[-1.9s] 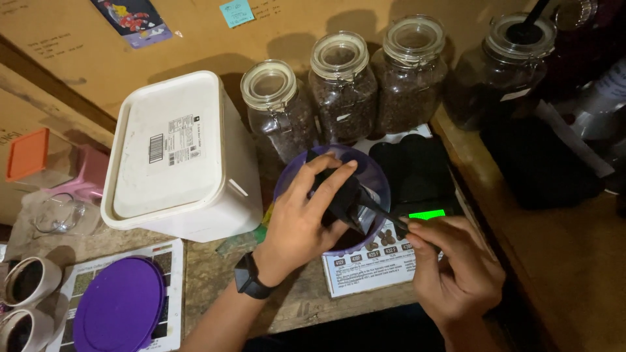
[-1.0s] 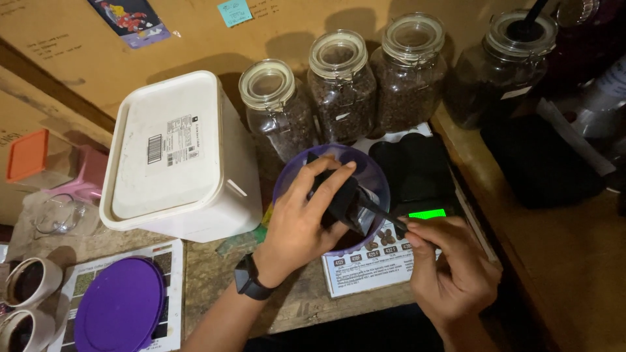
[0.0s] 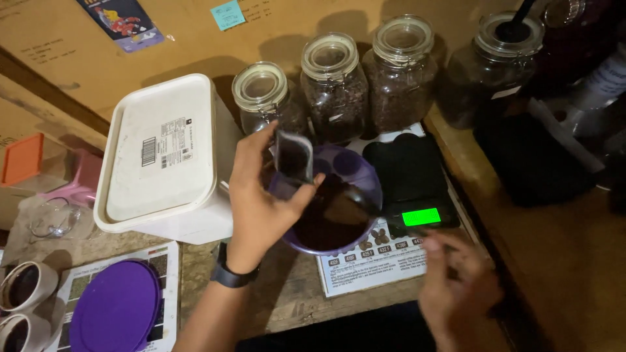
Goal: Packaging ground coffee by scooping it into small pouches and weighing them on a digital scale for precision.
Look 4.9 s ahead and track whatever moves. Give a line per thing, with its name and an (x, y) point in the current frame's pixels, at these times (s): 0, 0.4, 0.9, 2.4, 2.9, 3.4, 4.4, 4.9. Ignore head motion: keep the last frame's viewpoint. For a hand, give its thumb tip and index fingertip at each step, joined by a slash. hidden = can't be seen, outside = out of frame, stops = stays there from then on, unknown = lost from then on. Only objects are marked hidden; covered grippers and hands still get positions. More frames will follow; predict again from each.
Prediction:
small black foil pouch: (291, 161) (364, 121) (410, 145) (409, 146) (397, 127) (346, 158) (340, 189) (333, 187)
long black spoon: (403, 225) (361, 240) (361, 240) (355, 232) (377, 245) (428, 244) (381, 219) (390, 213)
left hand: (316, 175)/(276, 125) (396, 149)/(360, 89) (426, 175)/(416, 117) (430, 182)/(408, 108) (415, 155)/(397, 91) (343, 166)/(344, 113) (327, 198)/(338, 151) (326, 201)/(332, 150)
right hand: (431, 237)/(429, 233) (374, 253)/(374, 246) (367, 253)/(369, 247) (362, 249)/(358, 241) (399, 266)/(400, 258) (506, 319)/(511, 294) (397, 226)/(398, 225) (420, 224)/(420, 224)

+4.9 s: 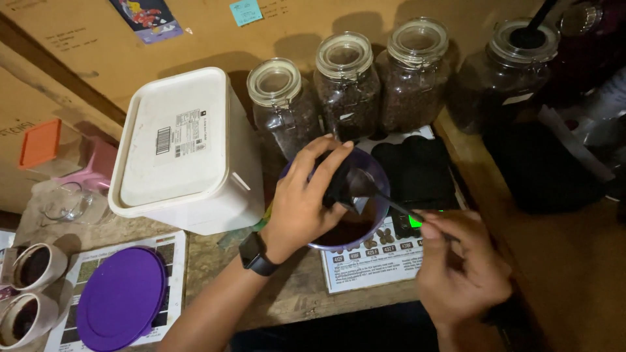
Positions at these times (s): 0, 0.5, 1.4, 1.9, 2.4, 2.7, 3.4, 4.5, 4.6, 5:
small black foil pouch: (344, 183) (347, 187) (335, 185) (329, 186) (326, 185) (316, 179) (363, 119) (428, 146) stops
long black spoon: (401, 209) (366, 212) (388, 212) (389, 221) (398, 226) (401, 229) (386, 241) stops
left hand: (337, 196)/(346, 146) (341, 190)/(348, 154) (333, 198)/(337, 151) (334, 198)/(331, 151) (330, 197)/(323, 148) (319, 196)/(307, 142) (396, 152)/(363, 87) (441, 177)/(424, 115) (443, 176)/(426, 115) (447, 178)/(423, 110)
right hand: (431, 221)/(430, 221) (372, 227)/(378, 221) (408, 228)/(409, 225) (415, 246)/(419, 236) (431, 259)/(435, 251) (437, 260)/(440, 254) (408, 260)/(409, 255) (404, 256)/(405, 251) stops

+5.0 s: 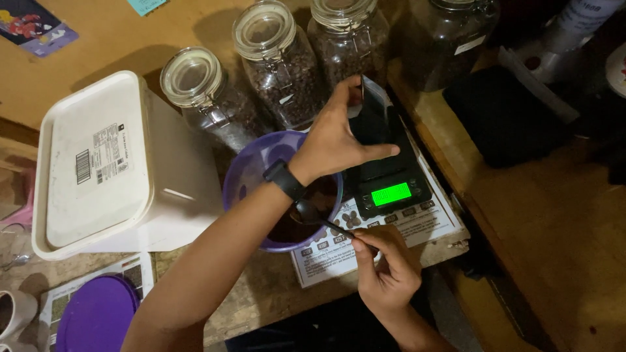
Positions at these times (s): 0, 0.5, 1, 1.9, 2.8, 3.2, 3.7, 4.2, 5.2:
small black foil pouch: (373, 116) (372, 116) (372, 116) (374, 117) (369, 116) (369, 116) (331, 95) (255, 142) (252, 163)
long black spoon: (338, 230) (338, 229) (336, 230) (334, 232) (333, 225) (330, 228) (319, 230) (397, 217) (298, 189)
left hand: (396, 149)/(361, 76) (395, 147)/(360, 75) (398, 146)/(359, 68) (394, 150)/(359, 74) (390, 149)/(357, 75) (389, 143)/(363, 84) (356, 132)/(314, 51) (269, 165)/(236, 101) (254, 191)/(243, 133)
right hand: (356, 241)/(356, 236) (355, 242)/(355, 237) (353, 243)/(353, 238) (347, 243)/(348, 236) (346, 237)/(346, 230) (343, 241)/(344, 232) (327, 250)/(327, 245) (458, 249)/(444, 241) (313, 199)/(311, 188)

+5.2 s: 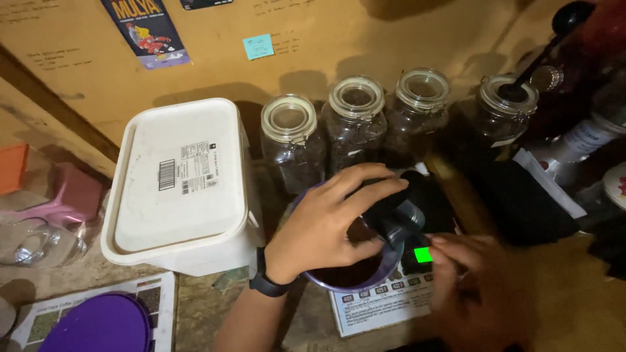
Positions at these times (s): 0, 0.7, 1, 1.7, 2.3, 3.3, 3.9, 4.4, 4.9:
small black foil pouch: (393, 210) (373, 208) (366, 199) (420, 174) (434, 174) (436, 178) (434, 175) (404, 218) (405, 238)
long black spoon: (423, 240) (450, 240) (490, 254) (396, 286) (402, 287) (398, 282) (399, 287) (437, 275) (426, 275)
left hand: (378, 235)/(402, 185) (369, 234)/(389, 179) (369, 224)/(374, 164) (436, 199)/(413, 142) (449, 201)/(433, 144) (454, 210)/(431, 146) (442, 202)/(441, 144) (401, 223)/(407, 178) (397, 240)/(409, 199)
right hand: (438, 251)/(438, 241) (509, 272)/(508, 260) (558, 295)/(553, 285) (408, 308)/(405, 301) (411, 308)/(414, 302) (408, 305)/(410, 298) (422, 315)/(422, 309) (493, 332)/(488, 322) (437, 271)/(436, 267)

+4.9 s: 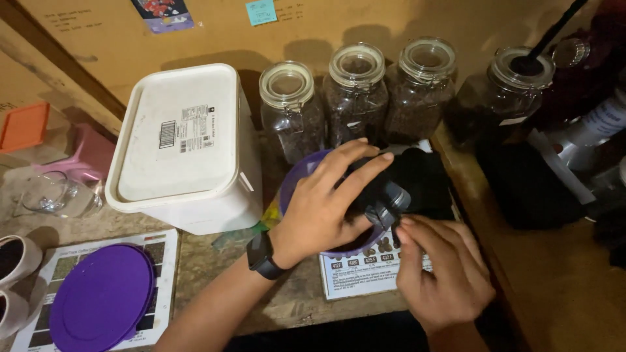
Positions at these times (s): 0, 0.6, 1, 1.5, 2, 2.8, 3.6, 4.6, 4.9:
small black foil pouch: (380, 198) (361, 184) (331, 153) (405, 131) (434, 148) (435, 151) (430, 140) (306, 280) (333, 277)
long black spoon: (394, 231) (432, 225) (407, 241) (394, 247) (405, 246) (405, 245) (396, 245) (340, 285) (353, 252)
left hand: (374, 200)/(386, 158) (358, 197)/(366, 148) (339, 172)/(324, 116) (423, 163)/(398, 92) (448, 178)/(435, 120) (451, 185)/(431, 118) (446, 166)/(429, 116) (339, 290)/(287, 249) (341, 303)/(304, 261)
right hand: (405, 227)/(406, 224) (472, 255)/(475, 244) (436, 284)/(436, 281) (397, 275)/(399, 267) (394, 274)/(396, 266) (389, 271)/(393, 264) (383, 267)/(386, 259) (343, 304)/(343, 286) (366, 290)/(364, 286)

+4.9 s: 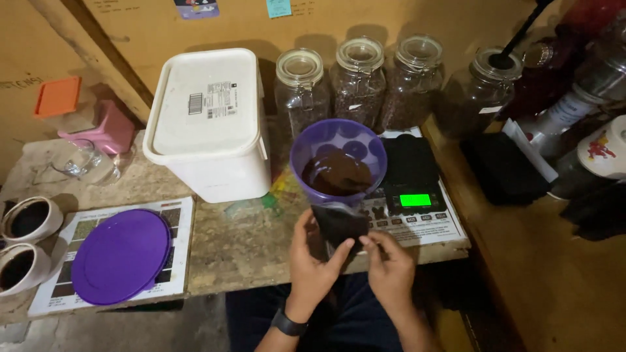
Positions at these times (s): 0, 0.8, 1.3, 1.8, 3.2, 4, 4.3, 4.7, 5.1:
small black foil pouch: (340, 226) (357, 216) (354, 211) (348, 214) (356, 218) (360, 215) (356, 218) (360, 212) (360, 210)
left hand: (349, 240)/(317, 209) (350, 233)/(334, 210) (342, 228)/(337, 209) (335, 228)/(328, 208) (353, 236)/(329, 205) (361, 241)/(335, 207) (361, 244)/(334, 210) (364, 241)/(335, 206) (363, 239)/(335, 202)
right hand: (367, 241)/(366, 238) (368, 233)/(377, 219) (356, 232)/(363, 217) (347, 235)/(360, 230) (353, 239)/(363, 224) (355, 235)/(361, 219) (352, 238)/(360, 218) (356, 234)/(366, 222) (357, 231)/(366, 216)

